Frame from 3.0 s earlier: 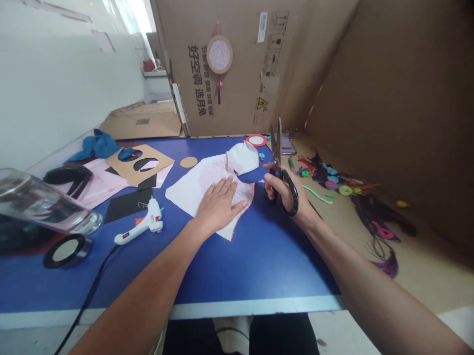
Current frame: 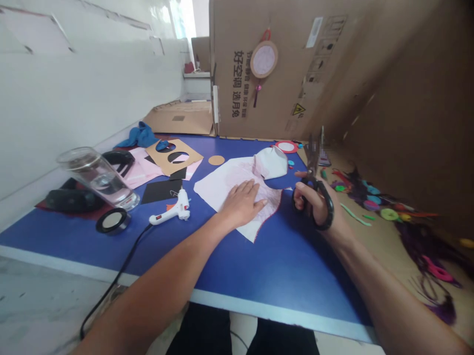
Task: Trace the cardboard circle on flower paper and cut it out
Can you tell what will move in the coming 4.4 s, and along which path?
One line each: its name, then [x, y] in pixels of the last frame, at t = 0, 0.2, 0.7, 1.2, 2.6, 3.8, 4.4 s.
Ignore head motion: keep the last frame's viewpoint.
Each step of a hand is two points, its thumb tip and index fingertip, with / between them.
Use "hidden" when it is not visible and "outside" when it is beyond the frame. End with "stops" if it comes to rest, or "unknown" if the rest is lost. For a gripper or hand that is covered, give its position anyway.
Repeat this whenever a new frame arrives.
large black-handled scissors: [311, 179] [316, 178] [320, 178] [318, 178] [321, 180] [321, 191] [322, 251]
right hand: [296, 183]/[296, 176] [300, 181]/[299, 175] [306, 180]/[303, 175] [303, 181]/[301, 175] [306, 179]/[303, 173] [312, 191]/[300, 190] [325, 243]/[304, 254]

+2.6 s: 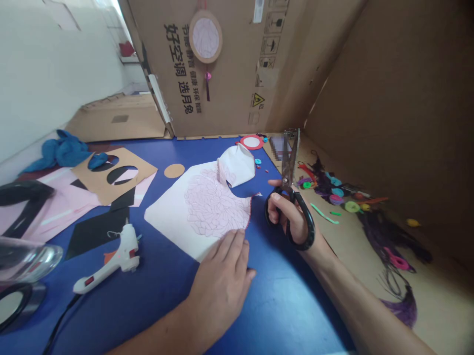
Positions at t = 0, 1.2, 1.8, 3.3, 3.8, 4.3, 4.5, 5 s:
large black-handled scissors: [287, 191] [289, 211] [298, 276] [287, 290] [288, 285] [298, 296] [302, 300] [301, 283]
pale pink flower-print sheet: [207, 201] [207, 201] [207, 201] [207, 201] [207, 201] [207, 201] [207, 201] [212, 217]
left hand: [252, 268]/[250, 243] [229, 243]/[237, 245] [230, 237]/[234, 244] [245, 257]/[248, 271] [239, 237]/[241, 243] [249, 209]/[262, 207] [252, 203]/[259, 203] [246, 232]/[252, 215]
right hand: [272, 193]/[269, 183] [280, 218]/[268, 208] [300, 271]/[281, 278] [297, 287]/[267, 297] [288, 275]/[267, 289] [302, 288]/[276, 300] [308, 293]/[282, 303] [302, 276]/[281, 288]

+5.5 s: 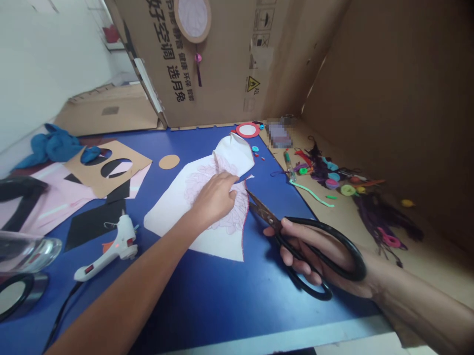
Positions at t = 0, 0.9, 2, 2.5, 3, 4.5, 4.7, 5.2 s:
large black-handled scissors: [280, 227] [310, 220] [273, 175] [291, 171] [334, 224] [301, 224] [299, 224] [302, 228]
pale pink flower-print sheet: [205, 200] [216, 212] [220, 210] [222, 210] [222, 210] [219, 213] stops
left hand: [232, 191]/[239, 181] [246, 182]/[249, 182] [257, 182]/[253, 185] [258, 180]/[249, 185] [258, 180]/[250, 183] [254, 176]/[247, 181] stops
right hand: [277, 218]/[266, 235] [297, 242]/[293, 224] [253, 185]/[259, 169] [273, 174]/[273, 170] [316, 246]/[329, 245] [290, 239]/[292, 237] [287, 237]/[292, 238] [290, 241]/[299, 244]

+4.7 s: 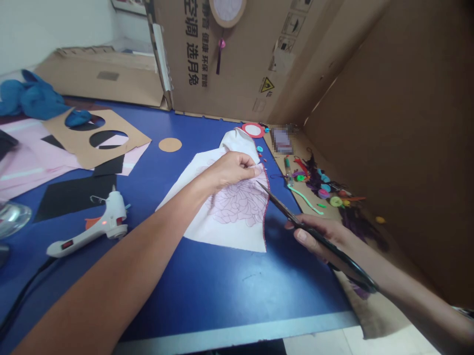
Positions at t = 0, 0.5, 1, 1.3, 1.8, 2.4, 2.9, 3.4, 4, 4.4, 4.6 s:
large black-handled scissors: [298, 223] [301, 227] [300, 226] [299, 227] [299, 227] [299, 227] [299, 228] [299, 225] [325, 243] [303, 177] [288, 174]
right hand: [288, 233]/[287, 236] [291, 237]/[294, 242] [291, 235]/[292, 241] [290, 234]/[292, 242] [288, 234]/[294, 245] [288, 236]/[291, 243] [289, 237]/[292, 245] [294, 232]/[288, 240] [316, 257]/[312, 247] [279, 189]/[286, 179] [267, 184]/[273, 173]

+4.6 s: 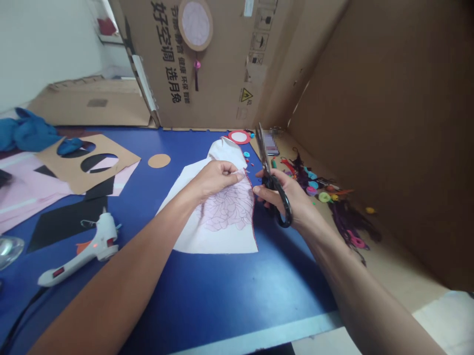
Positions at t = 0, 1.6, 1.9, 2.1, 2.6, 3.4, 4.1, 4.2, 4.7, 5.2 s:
large black-handled scissors: [269, 178] [286, 178] [299, 210] [308, 231] [291, 224] [285, 223] stops
left hand: [246, 177]/[238, 181] [250, 182]/[233, 187] [249, 182]/[236, 187] [249, 181]/[238, 186] [247, 180]/[237, 186] [246, 181]/[235, 187] [246, 181]/[232, 187] stops
right hand: [249, 190]/[257, 179] [283, 177]/[275, 190] unknown

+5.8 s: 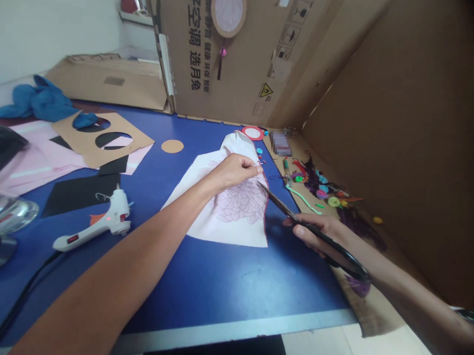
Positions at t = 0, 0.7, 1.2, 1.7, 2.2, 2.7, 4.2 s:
large black-handled scissors: [295, 220] [296, 220] [296, 220] [296, 220] [296, 221] hidden [285, 176]
left hand: [263, 170]/[242, 174] [263, 170]/[243, 175] [264, 170]/[243, 175] [266, 171]/[243, 174] [266, 172]/[243, 174] [264, 171]/[244, 175] [269, 174]/[254, 180]

